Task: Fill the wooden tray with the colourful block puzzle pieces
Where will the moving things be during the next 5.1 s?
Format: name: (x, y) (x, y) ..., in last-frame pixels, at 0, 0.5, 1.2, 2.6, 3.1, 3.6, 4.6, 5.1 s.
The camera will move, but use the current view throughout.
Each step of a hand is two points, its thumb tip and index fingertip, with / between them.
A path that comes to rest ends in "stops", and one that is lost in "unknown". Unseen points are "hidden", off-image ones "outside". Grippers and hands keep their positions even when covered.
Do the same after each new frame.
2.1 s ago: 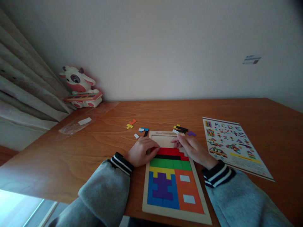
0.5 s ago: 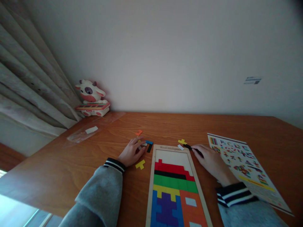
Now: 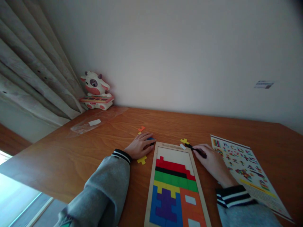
purple puzzle piece: hidden hidden hidden hidden hidden (209, 163) (189, 164) (191, 171)
black bar piece: (153, 144) (153, 143) (154, 143) hidden (164, 151) stops
blue puzzle piece: (151, 139) (151, 141) (151, 143) (158, 149) (152, 140) (146, 134) (157, 145) (158, 146)
left hand: (152, 148)/(156, 141) (154, 146)/(158, 143) (153, 147)/(155, 141) (161, 151)/(163, 148) (150, 140)/(148, 139) (147, 134)/(143, 132) (157, 145)/(155, 143) (157, 146)/(155, 145)
right hand: (196, 150)/(193, 149) (197, 150)/(194, 147) (192, 154)/(188, 150) (197, 151)/(196, 150) (205, 147)/(201, 145) (206, 157)/(204, 152) (189, 163)/(186, 161) (187, 165)/(188, 167)

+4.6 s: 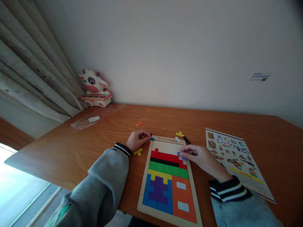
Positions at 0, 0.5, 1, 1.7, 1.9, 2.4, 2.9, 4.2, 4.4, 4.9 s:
purple puzzle piece: (181, 154) (183, 161) stops
black bar piece: (187, 140) (187, 140) (187, 140) (176, 148) (177, 151) (178, 155) stops
black bar piece: hidden hidden hidden hidden hidden hidden (190, 145) (163, 149) stops
blue puzzle piece: (152, 139) (153, 140) (154, 141) (154, 141) (154, 141) (154, 141) (154, 141) (145, 127) stops
left hand: (151, 137)/(150, 137) (152, 139)/(151, 138) (152, 140)/(151, 139) (152, 140)/(151, 140) (152, 140)/(151, 140) (152, 140)/(151, 140) (152, 140)/(151, 140) (144, 126)/(143, 127) stops
right hand: (181, 153)/(179, 152) (180, 156)/(181, 158) (189, 144)/(190, 143) (184, 148)/(181, 147) (183, 152)/(178, 151) (183, 148)/(181, 147) (191, 146)/(189, 142) (165, 147)/(164, 149) (165, 149)/(164, 151) (162, 149)/(166, 150)

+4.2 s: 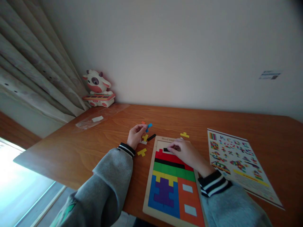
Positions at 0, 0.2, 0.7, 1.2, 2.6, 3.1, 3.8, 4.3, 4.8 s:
orange puzzle piece: (143, 123) (143, 123) (143, 123) (143, 123) (143, 123) (142, 128) (152, 135) (165, 145) (177, 139)
left hand: (148, 126)/(147, 127) (148, 126)/(147, 128) (149, 127)/(147, 128) (151, 129)/(149, 128) (144, 129)/(146, 127) (141, 129)/(142, 127) (148, 132)/(150, 131) (164, 147)/(166, 147) (148, 134)/(149, 130)
right hand: (169, 147)/(168, 150) (169, 149)/(168, 152) (165, 149)/(169, 150) (185, 136)/(184, 136) (184, 142)/(183, 141) (184, 142)/(183, 141) (184, 141)/(181, 140) (172, 151)/(171, 142) (179, 142)/(178, 142)

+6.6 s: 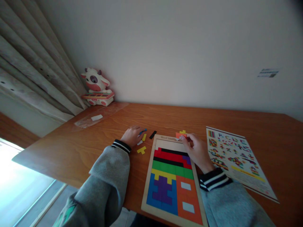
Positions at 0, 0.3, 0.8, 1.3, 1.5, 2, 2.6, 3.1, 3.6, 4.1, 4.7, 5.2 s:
orange puzzle piece: (180, 135) (181, 135) (180, 135) (180, 135) (180, 135) (180, 135) (179, 136) (179, 135) (180, 133) (168, 145) (169, 145) (165, 146)
yellow T-shaped piece: (144, 137) (144, 137) (145, 137) (146, 135) (150, 137) (162, 143) (159, 145) stops
left hand: (144, 133)/(145, 132) (145, 138)/(147, 135) (143, 137)/(149, 136) (146, 137)/(147, 134) (145, 136)/(146, 136) (161, 148)/(162, 148) (160, 149)/(160, 147) (158, 146)/(158, 147) (146, 135)/(147, 133) stops
right hand: (182, 137)/(182, 139) (183, 137)/(182, 139) (183, 137)/(182, 139) (183, 137)/(182, 139) (183, 137)/(182, 139) (182, 137)/(182, 139) (181, 138)/(181, 140) (181, 137)/(181, 140) (184, 136)/(181, 133) (173, 146)/(169, 143) (174, 144)/(171, 141) (170, 150)/(166, 149)

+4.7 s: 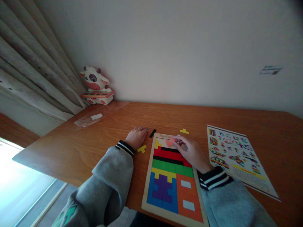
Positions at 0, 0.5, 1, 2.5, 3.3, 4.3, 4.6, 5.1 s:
yellow T-shaped piece: (142, 149) (142, 149) (142, 149) (142, 149) (142, 143) (163, 140) stops
left hand: (147, 133)/(148, 133) (147, 133)/(148, 133) (147, 132)/(149, 131) (147, 143)/(147, 137) (140, 147)/(147, 141) (162, 146)/(164, 144) stops
right hand: (174, 143)/(171, 140) (170, 149)/(167, 147) (172, 146)/(168, 143) (178, 140)/(176, 139) (178, 140)/(176, 139) (177, 140)/(174, 139) (177, 140)/(175, 139) (175, 143)/(173, 145)

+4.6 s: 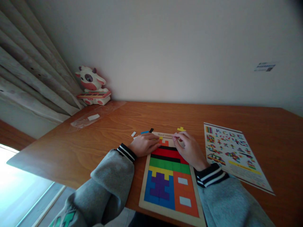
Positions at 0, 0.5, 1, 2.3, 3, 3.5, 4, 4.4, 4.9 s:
blue puzzle piece: (145, 132) (145, 132) hidden (149, 132) (169, 141) (167, 141) stops
small white block: hidden (175, 135) (175, 135) (177, 137) (178, 136) (179, 135) (180, 135) (184, 132) (179, 137)
left hand: (160, 145)/(162, 143) (160, 146)/(163, 142) (159, 144)/(159, 143) (149, 136)/(151, 132) (165, 147)/(168, 144) (154, 135)/(158, 131) (148, 134)/(153, 132) (150, 134)/(154, 133) (139, 136)/(139, 128)
right hand: (175, 139)/(172, 138) (172, 141)/(171, 144) (177, 137)/(174, 138) (178, 138)/(176, 139) (179, 137)/(176, 137) (181, 135)/(179, 135) (182, 134)/(179, 134) (184, 132)/(183, 130) (180, 138)/(180, 137)

